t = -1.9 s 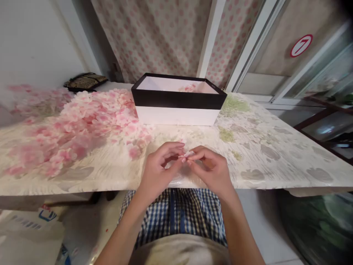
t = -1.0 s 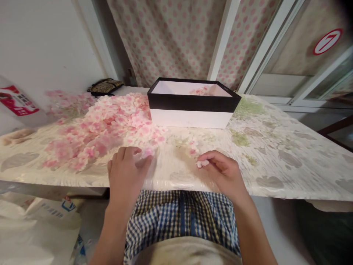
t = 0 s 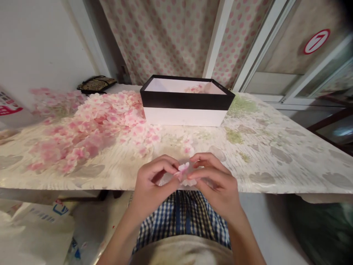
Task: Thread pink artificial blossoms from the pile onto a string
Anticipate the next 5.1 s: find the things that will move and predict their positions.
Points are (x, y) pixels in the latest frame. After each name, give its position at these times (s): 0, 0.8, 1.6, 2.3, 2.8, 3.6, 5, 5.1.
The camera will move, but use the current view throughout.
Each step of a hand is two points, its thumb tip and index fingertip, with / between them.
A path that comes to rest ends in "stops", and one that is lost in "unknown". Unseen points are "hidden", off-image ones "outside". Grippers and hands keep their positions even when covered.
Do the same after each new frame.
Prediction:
pink artificial blossom: (189, 181) (201, 185) (208, 176) (206, 191) (209, 198) (214, 209) hidden hidden
pink artificial blossom: (183, 170) (201, 184) (209, 176) (206, 190) (208, 198) (214, 209) hidden hidden
thin string stem with pink blossoms: (188, 147) (188, 147) (192, 157) (195, 165) (197, 169) (204, 170) hidden hidden
left hand: (182, 175)/(179, 180) (194, 194)/(201, 198) (192, 155)/(189, 162) (205, 177)/(194, 187) (211, 188)/(198, 193) (217, 195)/(207, 202) unknown
right hand: (194, 176)/(189, 180) (199, 186)/(197, 179) (206, 172)/(208, 175) (207, 186)/(202, 188) (207, 191)/(207, 195) (213, 196)/(211, 208) (244, 157)/(241, 154) (243, 155)/(241, 156)

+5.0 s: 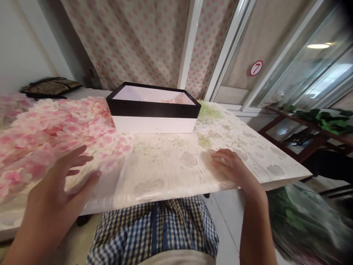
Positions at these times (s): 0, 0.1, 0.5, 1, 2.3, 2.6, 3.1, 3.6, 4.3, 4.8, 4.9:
pink artificial blossom: (109, 163) (109, 163) (109, 163) (106, 162) (152, 173) (153, 176) (157, 176) (153, 178) (154, 183) (159, 183) (159, 184)
right hand: (213, 161)/(212, 159) (212, 160)/(211, 161) (213, 154)/(212, 157) (207, 157)/(207, 159) (159, 178)/(158, 178) (159, 178)/(159, 179) (161, 178)/(165, 178) (164, 182)/(170, 181) (159, 184)/(160, 188) (162, 184)/(160, 183) (161, 184)/(160, 185)

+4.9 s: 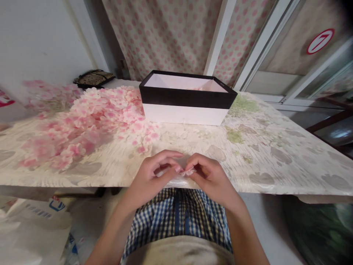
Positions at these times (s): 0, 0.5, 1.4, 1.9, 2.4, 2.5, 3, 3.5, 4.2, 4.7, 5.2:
pink artificial blossom: (187, 172) (189, 158) (203, 151) (199, 160) (197, 163) (197, 167) (193, 188) (192, 191) (188, 177) (190, 148) (191, 147)
thin pale green string stem: hidden (171, 158) hidden hidden (172, 162) (175, 166) (181, 198) (182, 200) (183, 189) hidden hidden
left hand: (181, 166)/(184, 157) (172, 158)/(176, 154) (175, 158)/(176, 152) (179, 165)/(183, 161) (173, 160)/(182, 153) (176, 164)/(185, 159) (185, 182)/(187, 187) (185, 185)/(186, 191) (182, 172)/(185, 178) (176, 157)/(188, 145) (145, 146)/(147, 142)
right hand: (188, 172)/(187, 172) (194, 160)/(184, 162) (200, 153)/(203, 153) (195, 162)/(198, 163) (193, 165)/(198, 165) (191, 171)/(198, 170) (193, 184)/(191, 191) (192, 184)/(191, 192) (192, 174)/(194, 169) (211, 142)/(202, 146) (226, 136)/(219, 139)

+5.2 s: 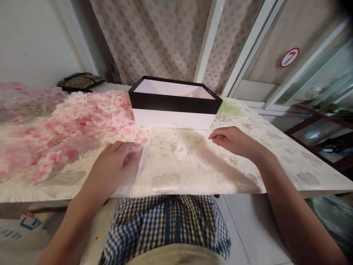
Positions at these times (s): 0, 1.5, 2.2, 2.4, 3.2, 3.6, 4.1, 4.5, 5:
pink artificial blossom: hidden (128, 155) (129, 156) (129, 157) (173, 163) (177, 169) (203, 161) (202, 162) (200, 164)
left hand: (135, 153)/(137, 148) (126, 157)/(125, 149) (129, 157)/(126, 149) (129, 157)/(129, 157) (173, 167)/(175, 165) (177, 172)/(181, 171) (164, 162)/(169, 163) (172, 160)/(178, 160) (132, 128)/(140, 129)
right hand: (214, 140)/(208, 144) (223, 151)/(218, 153) (225, 146)/(220, 150) (223, 144)/(218, 147) (182, 167)/(177, 171) (183, 170)/(184, 176) (201, 161)/(202, 161) (200, 162)/(200, 162) (200, 165)/(198, 164)

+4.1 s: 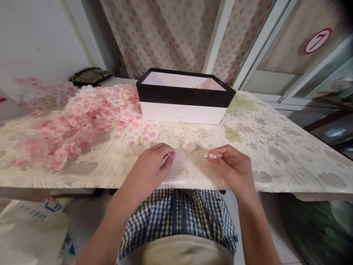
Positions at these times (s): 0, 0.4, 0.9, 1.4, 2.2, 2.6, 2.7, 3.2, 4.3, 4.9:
pink artificial blossom: (213, 155) (211, 156) (209, 158) (209, 159) (192, 182) (194, 173) (193, 174) (190, 171) (196, 178) (191, 175)
pink artificial blossom: hidden hidden hidden (130, 138) (187, 167) (189, 163) (188, 164) (189, 166) (196, 178) (191, 175)
left hand: (172, 156)/(176, 157) (180, 154)/(186, 154) (139, 120)/(147, 122) (131, 142)/(134, 138) (182, 164)/(187, 176) (188, 167)/(191, 161) (189, 167)/(189, 158) (191, 170)/(189, 156) (192, 175)/(191, 166) (191, 169)/(188, 159)
right hand: (210, 155)/(211, 155) (209, 157)/(209, 157) (209, 160)/(207, 159) (209, 161)/(206, 159) (191, 178)/(190, 183) (193, 173)/(195, 177) (191, 173)/(194, 177) (191, 174)/(194, 177) (195, 175)/(199, 181) (191, 177)/(189, 173)

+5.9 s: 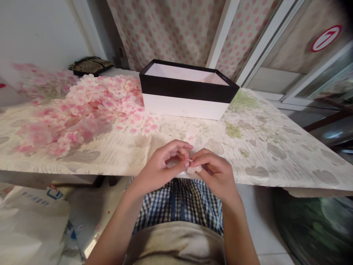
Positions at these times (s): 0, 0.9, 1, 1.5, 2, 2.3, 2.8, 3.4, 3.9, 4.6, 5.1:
pink artificial blossom: (193, 168) (191, 164) (192, 164) (192, 164) (196, 161) (194, 163) (191, 162) (195, 158) (195, 163) (193, 164) (193, 166)
pink artificial blossom: (193, 168) (191, 164) (192, 164) (192, 164) (196, 161) (194, 163) (191, 162) (195, 158) (195, 163) (193, 164) (193, 166)
left hand: (192, 163)/(193, 151) (191, 156)/(188, 149) (191, 157)/(189, 150) (190, 157)/(189, 150) (177, 143)/(180, 142) (182, 141)/(186, 139) (179, 147)/(184, 146) (187, 141)/(185, 143) (187, 156)/(189, 160) (190, 160)/(190, 167) (189, 162)/(185, 171)
right hand: (193, 166)/(190, 168) (194, 165)/(190, 168) (194, 165)/(191, 168) (193, 165)/(191, 169) (195, 162)/(196, 162) (192, 163)/(193, 163) (192, 162)/(193, 163) (193, 159)/(194, 158) (198, 160)/(197, 163) (197, 165)/(195, 167) (195, 165)/(195, 168)

